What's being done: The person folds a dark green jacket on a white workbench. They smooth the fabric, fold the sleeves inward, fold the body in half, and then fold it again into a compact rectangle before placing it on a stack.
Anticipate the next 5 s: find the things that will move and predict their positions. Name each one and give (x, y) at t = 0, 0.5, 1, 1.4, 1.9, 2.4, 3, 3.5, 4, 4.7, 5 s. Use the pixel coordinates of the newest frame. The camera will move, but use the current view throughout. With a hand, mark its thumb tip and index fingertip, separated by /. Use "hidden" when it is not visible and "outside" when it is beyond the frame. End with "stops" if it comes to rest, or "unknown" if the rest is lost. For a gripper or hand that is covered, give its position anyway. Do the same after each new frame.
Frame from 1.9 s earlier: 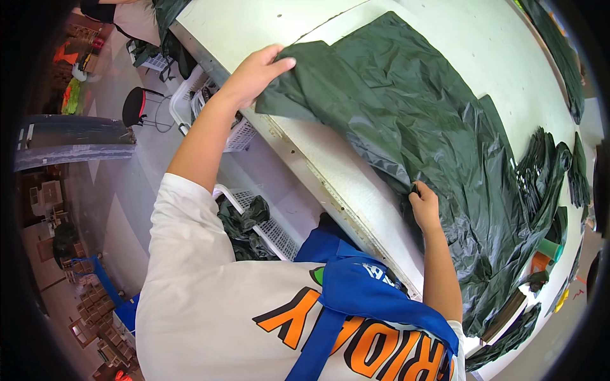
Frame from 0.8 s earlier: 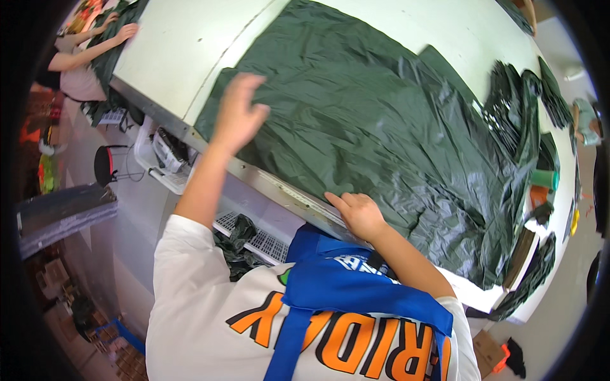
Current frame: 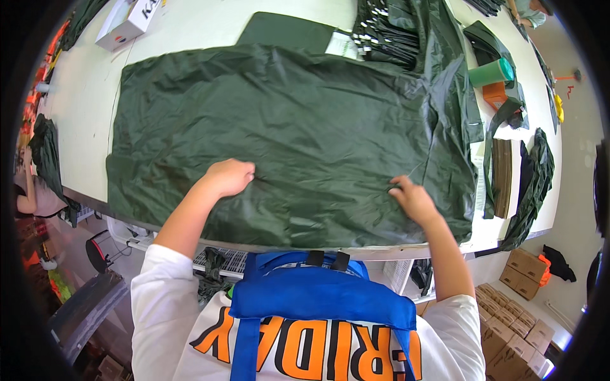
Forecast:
dark green jacket: (295, 143) (331, 140) (339, 122) (327, 133) (322, 146) (302, 138) (267, 141) (259, 141) (265, 140) (271, 140) (277, 141)
left hand: (252, 176)/(248, 173) (409, 127)/(420, 106) (410, 129)/(412, 98) (383, 157)/(387, 137) (275, 78)/(273, 66) (225, 66)/(200, 59) (193, 78)/(189, 77) (287, 126)/(295, 122) (201, 73)/(191, 53) (205, 46)/(202, 41) (244, 181)/(243, 163)
right hand: (392, 188)/(396, 182) (450, 53)/(465, 53) (468, 39)/(458, 28) (398, 147)/(403, 118) (449, 169)/(447, 166) (420, 124)/(425, 103) (379, 93)/(386, 74) (380, 92)/(388, 73) (380, 93)/(389, 74) (381, 94)/(389, 74) (368, 158)/(368, 131)

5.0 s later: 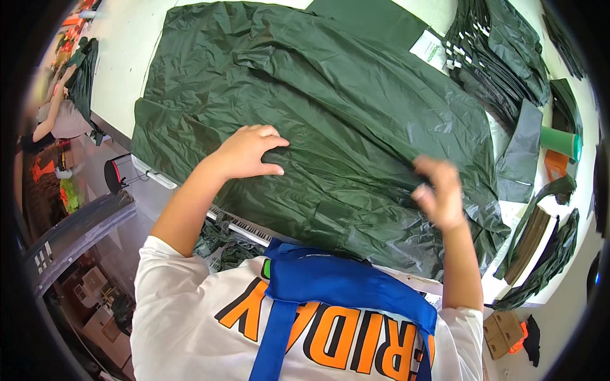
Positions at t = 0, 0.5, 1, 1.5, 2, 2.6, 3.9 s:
dark green jacket: (329, 133) (323, 135) (328, 128) (328, 122) (294, 177) (363, 205) (299, 161)
left hand: (279, 164)/(283, 143) (291, 132)/(288, 122) (328, 67)/(334, 36) (291, 22)/(302, 10) (208, 164)/(206, 163) (276, 201)/(289, 168) (185, 146)/(190, 145)
right hand: (418, 187)/(429, 157) (421, 194)/(428, 188) (444, 138)/(455, 113) (476, 126)/(487, 108) (435, 261)/(438, 257) (486, 236)/(493, 219) (316, 229)/(338, 200)

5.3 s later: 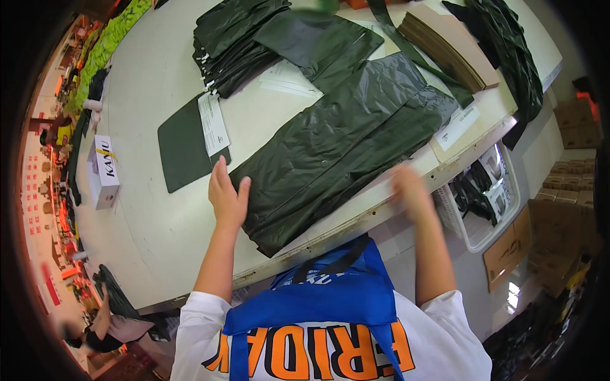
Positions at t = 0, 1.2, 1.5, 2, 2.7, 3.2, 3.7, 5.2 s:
dark green jacket: (338, 152) (335, 150) (341, 143) (330, 132) (304, 161) (291, 170) (354, 125) (277, 186)
left hand: (249, 179)/(227, 159) (327, 96)/(318, 80) (361, 76)/(367, 68) (327, 67)/(333, 59) (255, 187)/(241, 161) (222, 226)/(218, 211) (334, 170)/(303, 138) (279, 227)/(278, 212)
right hand: (389, 175)/(386, 185) (416, 135)/(430, 132) (409, 132)/(421, 118) (412, 137)/(413, 132) (368, 101)/(367, 81) (292, 166)/(294, 144) (347, 138)/(327, 133) (309, 154)/(322, 137)

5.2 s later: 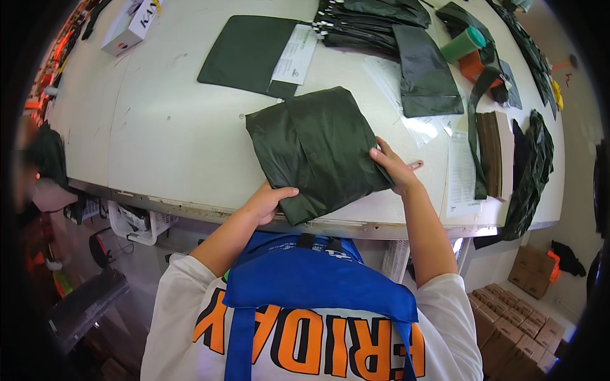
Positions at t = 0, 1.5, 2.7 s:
dark green jacket: (317, 152) (293, 190) (322, 152)
green pouch with white label: (255, 55) (255, 55) (250, 111)
left hand: (296, 190)/(295, 174) (263, 159)/(265, 143) (237, 155)/(248, 138)
right hand: (373, 150)/(375, 141) (346, 215)/(332, 175) (361, 193)/(362, 162)

